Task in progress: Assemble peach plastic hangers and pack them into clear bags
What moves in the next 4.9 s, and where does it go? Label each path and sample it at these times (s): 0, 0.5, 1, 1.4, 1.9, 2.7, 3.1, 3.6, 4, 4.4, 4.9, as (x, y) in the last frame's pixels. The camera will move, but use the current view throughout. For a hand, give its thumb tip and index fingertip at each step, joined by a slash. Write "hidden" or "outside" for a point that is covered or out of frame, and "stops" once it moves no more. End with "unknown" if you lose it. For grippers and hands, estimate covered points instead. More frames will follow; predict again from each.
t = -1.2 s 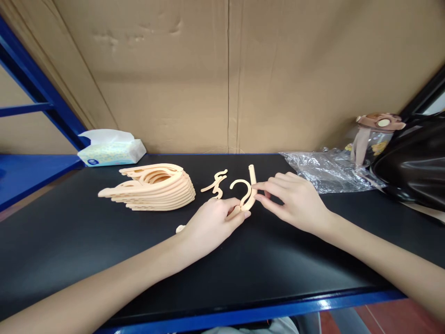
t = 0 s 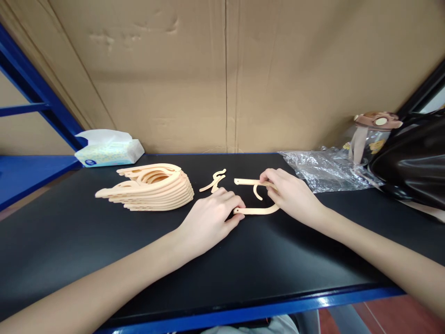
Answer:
peach folding plastic hanger: (266, 199) (265, 199) (265, 199) (264, 199) (259, 195) (273, 181) (269, 183) (265, 184) (263, 183) stops
small peach hanger arm piece: (215, 187) (218, 187) (222, 187) (224, 187) (230, 184) (233, 205) (226, 198) (232, 199) (236, 207) stops
left hand: (240, 213)/(241, 214) (234, 202)/(238, 205) (222, 197)/(219, 192) (218, 195)/(221, 192) (217, 195)/(225, 181) (241, 193)/(234, 191) (236, 193)/(234, 197) (233, 197)/(228, 213) (247, 212)/(228, 217) (246, 214)/(229, 221) (248, 209)/(232, 222)
right hand: (275, 186)/(264, 187) (272, 185)/(260, 188) (272, 184)/(262, 188) (260, 191)/(260, 191) (253, 209)/(258, 212) (257, 200)/(256, 203) (255, 203)/(254, 206) (253, 205)/(251, 207) (253, 209)/(254, 210) stops

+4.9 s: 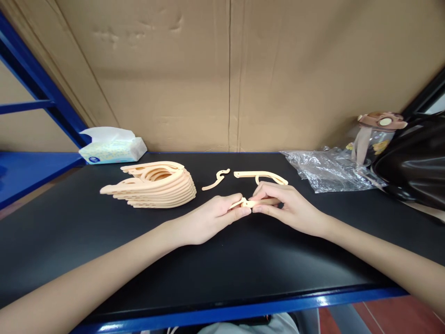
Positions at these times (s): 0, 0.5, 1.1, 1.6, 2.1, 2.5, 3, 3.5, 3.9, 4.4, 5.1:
peach folding plastic hanger: (264, 182) (262, 187) (263, 189) (264, 198) (271, 201) (270, 201) (266, 204) (250, 206) (240, 212) stops
small peach hanger arm piece: (238, 202) (238, 205) (236, 213) (237, 211) (241, 203) (244, 196) (247, 212) (243, 195) (236, 201) stops
small peach hanger arm piece: (218, 179) (218, 179) (218, 179) (218, 179) (218, 179) (218, 179) (218, 179) (218, 179) (218, 175) (238, 187) (235, 188)
left hand: (251, 207)/(235, 219) (248, 211)/(230, 219) (244, 216)/(232, 215) (240, 213)/(233, 216) (235, 211)/(239, 215) (227, 206)/(242, 213) (246, 221)/(247, 211) (234, 201)/(236, 200) (214, 189)/(218, 186) (217, 193)/(222, 193) (217, 190)/(223, 190)
right hand: (254, 208)/(254, 209) (252, 209)/(251, 209) (252, 212)/(252, 212) (260, 192)/(260, 197) (262, 186)/(259, 189) (267, 184)/(263, 186) (266, 187)/(263, 186) (255, 203)/(258, 206) (252, 214)/(247, 214) (253, 206)/(252, 208) (255, 203)/(251, 203)

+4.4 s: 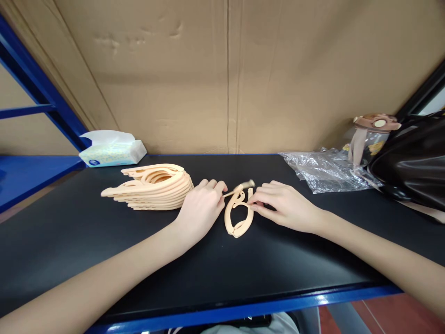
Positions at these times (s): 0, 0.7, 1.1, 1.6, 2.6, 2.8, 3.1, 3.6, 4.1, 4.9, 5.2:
peach folding plastic hanger: (239, 213) (239, 214) (239, 214) (239, 215) (234, 218) (238, 208) (238, 198) (238, 199) (239, 200) (242, 202) (241, 204)
small peach hanger arm piece: (236, 188) (233, 189) (246, 177) (263, 190) (255, 183) (255, 188) (257, 190) (261, 193) (262, 194) (259, 198) (263, 199)
left hand: (216, 194)/(222, 194) (217, 192)/(223, 191) (235, 189)/(238, 190) (238, 205)/(241, 202) (249, 237)/(242, 220) (243, 214)/(240, 216) (243, 204)/(239, 210) (243, 207)/(239, 212) (243, 210)/(241, 212) (244, 212)/(240, 217) (245, 213)/(240, 218)
right hand: (252, 207)/(251, 209) (254, 204)/(250, 204) (254, 208)/(238, 184) (281, 196)/(250, 185) (261, 182)/(253, 191) (260, 187)/(256, 197) (259, 188)/(258, 200) (253, 198)/(265, 206) (253, 199)/(267, 205) (255, 201)/(269, 208) (255, 204)/(263, 207)

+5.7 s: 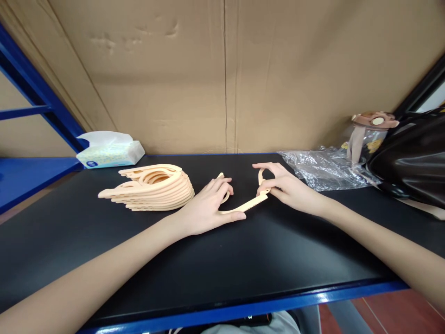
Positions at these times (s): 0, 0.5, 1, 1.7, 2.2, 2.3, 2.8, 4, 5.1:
peach folding plastic hanger: (235, 206) (232, 207) (232, 209) (232, 205) (233, 207) (235, 207) (251, 213) hidden (144, 174)
small peach hanger arm piece: hidden hidden hidden hidden (225, 197) (227, 196) (239, 218) hidden hidden
small peach hanger arm piece: (262, 181) (246, 194) (253, 206) (243, 201) (240, 199) (242, 198) (243, 202) hidden hidden
left hand: (246, 216)/(233, 200) (246, 223)/(229, 191) (248, 224)/(230, 193) (245, 218)/(246, 188) (226, 197)/(231, 183) (226, 203)/(232, 184) (248, 235)/(243, 187) unknown
right hand: (269, 188)/(261, 201) (270, 198)/(255, 210) (265, 204)/(246, 212) (259, 204)/(247, 208) (250, 207)/(246, 206) (251, 207)/(247, 203) (251, 210)/(241, 197) (257, 185)/(253, 190) (312, 181)/(310, 184)

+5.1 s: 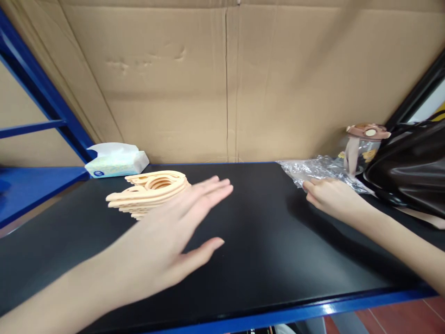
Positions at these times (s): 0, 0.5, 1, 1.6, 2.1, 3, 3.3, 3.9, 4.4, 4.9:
peach folding plastic hanger: (153, 184) (153, 184) (153, 184) (153, 184) (153, 184) (153, 184) (148, 185) (279, 171) (318, 215) (282, 217)
clear plastic bag: (321, 176) (282, 221) (282, 242) (278, 238) (268, 242) (272, 248) (272, 248) (272, 248) (272, 243) (269, 244)
left hand: (217, 237)/(230, 188) (232, 196)/(237, 211) (225, 208)/(227, 190) (236, 247)/(233, 208) (244, 272)/(234, 202) (242, 274)/(232, 205) (243, 275)/(232, 204) unknown
right hand: (311, 190)/(309, 194) (284, 309)/(254, 287) (290, 284)/(263, 278) (286, 233)/(267, 208) (262, 273)/(236, 222) (164, 202)/(165, 171) (139, 207)/(129, 157) (279, 183)/(267, 144) (324, 226)/(299, 193) (295, 234)/(280, 201)

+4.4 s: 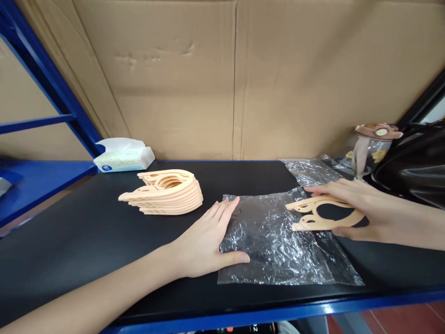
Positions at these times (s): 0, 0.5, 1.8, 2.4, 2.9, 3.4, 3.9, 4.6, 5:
peach folding plastic hanger: (327, 213) (290, 215) (252, 211) (249, 210) stops
peach folding plastic hanger: (162, 184) (162, 184) (162, 184) (162, 184) (162, 184) (158, 185) (257, 150) (301, 235) (288, 240)
left hand: (251, 259)/(240, 200) (252, 262)/(239, 200) (251, 266)/(237, 192) (252, 269)/(239, 196) (252, 261)/(239, 198) unknown
right hand: (333, 225)/(308, 192) (303, 232)/(288, 199) (271, 216)/(267, 192) (274, 210)/(264, 186) (237, 173)/(225, 156) (156, 200)/(149, 167) (262, 168)/(250, 124) (320, 252)/(290, 204) (314, 254)/(289, 210)

